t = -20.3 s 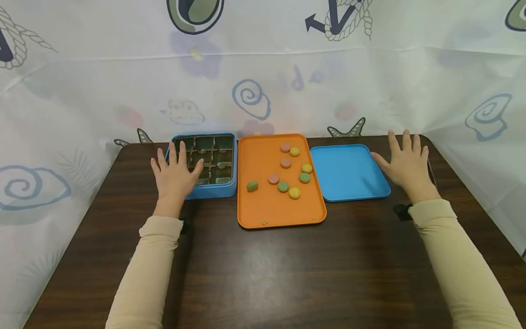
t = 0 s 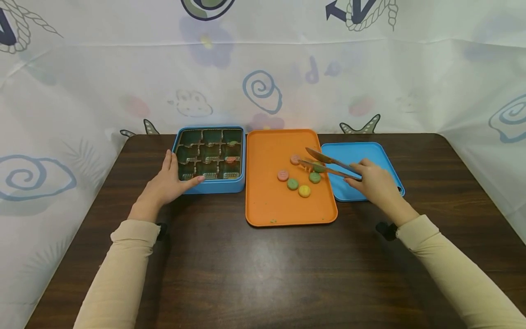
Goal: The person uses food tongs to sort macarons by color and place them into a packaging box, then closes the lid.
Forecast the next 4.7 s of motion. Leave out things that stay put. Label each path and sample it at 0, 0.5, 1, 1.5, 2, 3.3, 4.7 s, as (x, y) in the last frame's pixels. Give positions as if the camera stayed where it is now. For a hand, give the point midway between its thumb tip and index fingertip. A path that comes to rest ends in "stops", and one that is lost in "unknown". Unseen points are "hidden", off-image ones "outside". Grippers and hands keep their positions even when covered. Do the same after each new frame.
metal food tongs: (337, 167) (337, 169) (336, 168) (335, 167) (325, 156) (239, 131) (261, 119)
yellow macaron: (318, 167) (318, 167) (318, 166) (317, 164) (303, 152) (217, 128) (211, 146)
right hand: (341, 173) (341, 175) (341, 175) (339, 174) (328, 164) (246, 137) (269, 126)

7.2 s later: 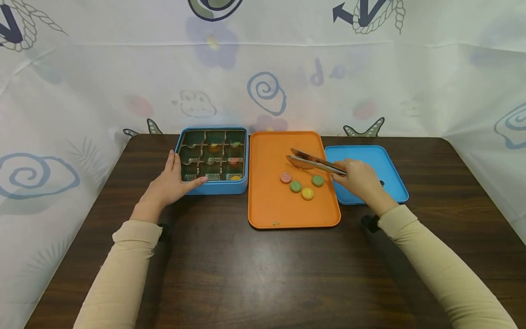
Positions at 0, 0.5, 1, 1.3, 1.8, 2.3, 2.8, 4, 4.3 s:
metal food tongs: (322, 164) (320, 156) (297, 143) (273, 142) (244, 149) (238, 152) (235, 151) (290, 139) (315, 153)
pink macaron: (299, 160) (297, 150) (273, 138) (248, 138) (220, 147) (216, 149) (213, 156) (215, 163) (215, 163)
right hand: (326, 170) (323, 163) (302, 152) (279, 149) (251, 156) (245, 158) (241, 157) (296, 146) (320, 160)

